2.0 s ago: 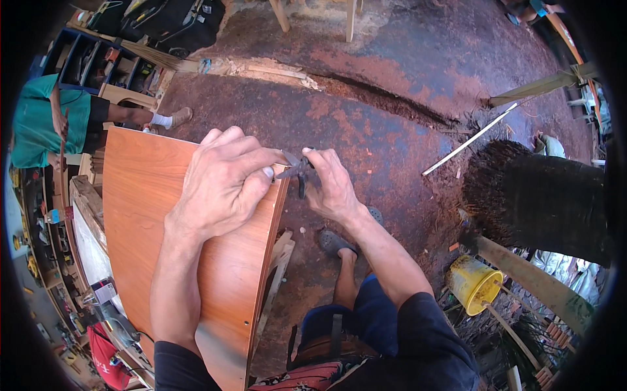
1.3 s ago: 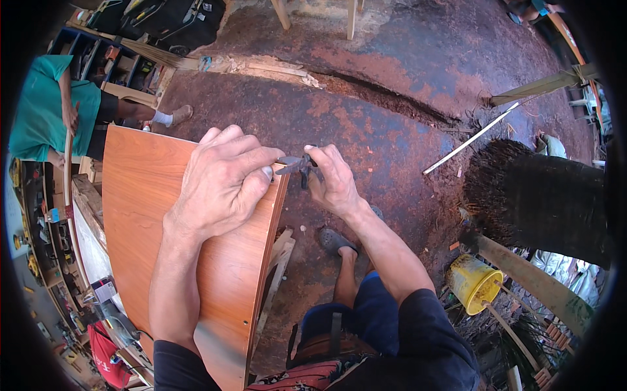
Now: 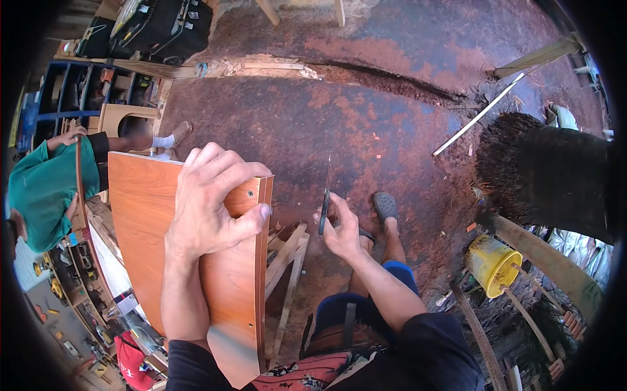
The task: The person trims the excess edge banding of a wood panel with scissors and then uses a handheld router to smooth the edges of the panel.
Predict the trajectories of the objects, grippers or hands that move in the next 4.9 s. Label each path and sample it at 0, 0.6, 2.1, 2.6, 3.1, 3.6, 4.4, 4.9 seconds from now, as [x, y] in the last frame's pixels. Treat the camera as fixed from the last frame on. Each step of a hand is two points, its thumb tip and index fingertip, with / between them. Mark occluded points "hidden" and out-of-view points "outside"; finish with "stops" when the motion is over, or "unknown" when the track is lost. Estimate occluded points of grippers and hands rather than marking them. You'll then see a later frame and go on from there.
scissors with black and green handles: [325, 198] [328, 177] [360, 210] [359, 214] [358, 210] [357, 206] [333, 196] [296, 221]
left hand: [262, 209]/[261, 175] [260, 211]/[255, 172] [238, 172]/[254, 159] [239, 176]/[248, 166] [236, 187]/[248, 167] [241, 214]/[256, 175] [250, 178]/[236, 159] [214, 206]/[230, 154]
right hand: [318, 212]/[328, 190] [308, 204]/[319, 173] [349, 230]/[353, 208] [348, 234]/[353, 212] [346, 230]/[353, 208] [347, 229]/[354, 207] [327, 214]/[330, 200] [296, 233]/[298, 223]

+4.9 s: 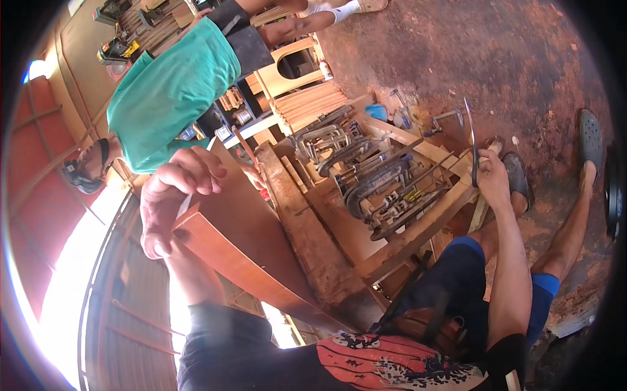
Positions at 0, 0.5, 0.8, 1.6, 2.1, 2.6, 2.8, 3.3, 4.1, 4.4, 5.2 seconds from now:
scissors with black and green handles: [475, 148] [485, 150] [491, 147] [490, 147] [489, 146] [489, 145] [491, 143] [490, 147] [496, 141] [538, 156] hidden
left hand: [162, 253]/[189, 174] [155, 243]/[185, 152] [168, 241]/[201, 156] [177, 244]/[201, 194] [172, 242]/[200, 198] [173, 248]/[209, 194] [169, 251]/[207, 149] [169, 249]/[188, 232] [189, 268]/[210, 217] [215, 254]/[227, 198] [242, 210]/[237, 160]
right hand: [474, 167]/[479, 151] [484, 171]/[488, 156] [487, 166]/[490, 153] [487, 166]/[490, 153] [488, 166]/[489, 152] [488, 165]/[489, 150] [489, 164]/[490, 149] [490, 165]/[491, 152] [497, 166]/[499, 152] [532, 179]/[537, 164] unknown

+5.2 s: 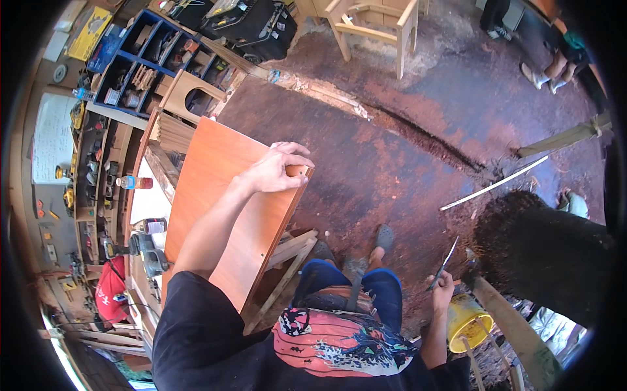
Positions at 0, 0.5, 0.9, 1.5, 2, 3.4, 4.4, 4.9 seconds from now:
scissors with black and green handles: [442, 268] [238, 284] [196, 335] [188, 336] stops
teal and silver corded handheld router: hidden hidden [173, 353] [173, 353] [179, 343] outside outside outside
left hand: [302, 179]/[309, 163] [263, 289]/[255, 267] [206, 332]/[203, 331] [196, 339]/[191, 342] [187, 345]/[171, 341] outside/[229, 387] [206, 368]/[207, 366] [193, 371]/[186, 368]
right hand: [431, 275]/[438, 269] [274, 298]/[265, 286] [239, 321]/[235, 312] [230, 307]/[226, 299] [230, 339]/[232, 332] [236, 390]/[229, 375] outside/[223, 370] outside/[235, 368]

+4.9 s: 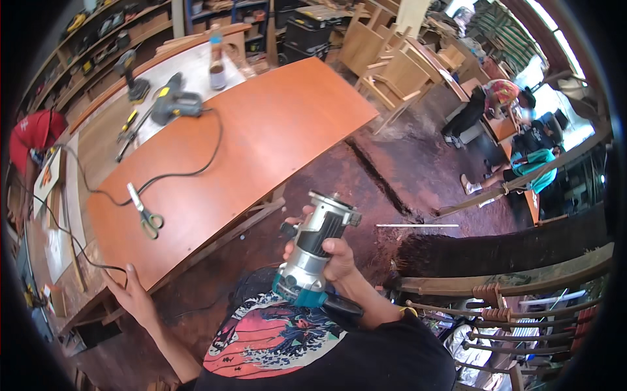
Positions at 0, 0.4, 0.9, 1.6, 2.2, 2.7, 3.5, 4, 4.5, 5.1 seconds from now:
teal and silver corded handheld router: [315, 249] [383, 220] [407, 179] [406, 128] [415, 122] [412, 111] [389, 126] [420, 100] [399, 97] [388, 105]
left hand: [128, 266]/[109, 261] [369, 262]/[346, 233] [406, 217]/[366, 189] [393, 162]/[388, 150] [420, 152]/[405, 140] [321, 220]/[303, 233] [181, 360]/[179, 359] [249, 267]/[243, 261] [310, 196]/[306, 185] [364, 132]/[353, 133]
right hand: [327, 243]/[304, 207] [387, 214]/[356, 191] [403, 181]/[384, 173] [408, 135]/[388, 135] [414, 120]/[397, 125] [411, 99]/[393, 108] [399, 108]/[372, 115] [424, 87]/[407, 84] [398, 105]/[384, 95] [393, 112]/[374, 102]

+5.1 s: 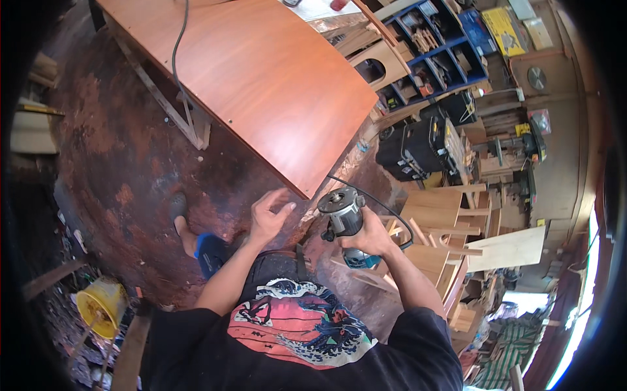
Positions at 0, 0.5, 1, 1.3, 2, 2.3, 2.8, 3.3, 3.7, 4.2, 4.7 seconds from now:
teal and silver corded handheld router: [347, 223] [349, 218] [348, 208] [349, 207] [350, 206] [348, 208] [346, 209] [342, 216] stops
left hand: [292, 204]/[285, 186] [306, 196]/[303, 184] [286, 173]/[311, 179] [290, 171]/[309, 180] [294, 175]/[309, 182] [293, 175]/[308, 182] [294, 175]/[309, 182] [293, 175]/[309, 182] [277, 162]/[306, 175] [275, 162]/[312, 175] [273, 163]/[310, 164]
right hand: [341, 238]/[349, 203] [341, 235]/[351, 202] [342, 227]/[349, 186] [342, 226]/[349, 186] [344, 225]/[352, 188] [343, 226]/[351, 190] [342, 228]/[351, 192] [341, 238]/[350, 203] [339, 241]/[349, 208] [336, 238]/[346, 203] [336, 238]/[347, 202]

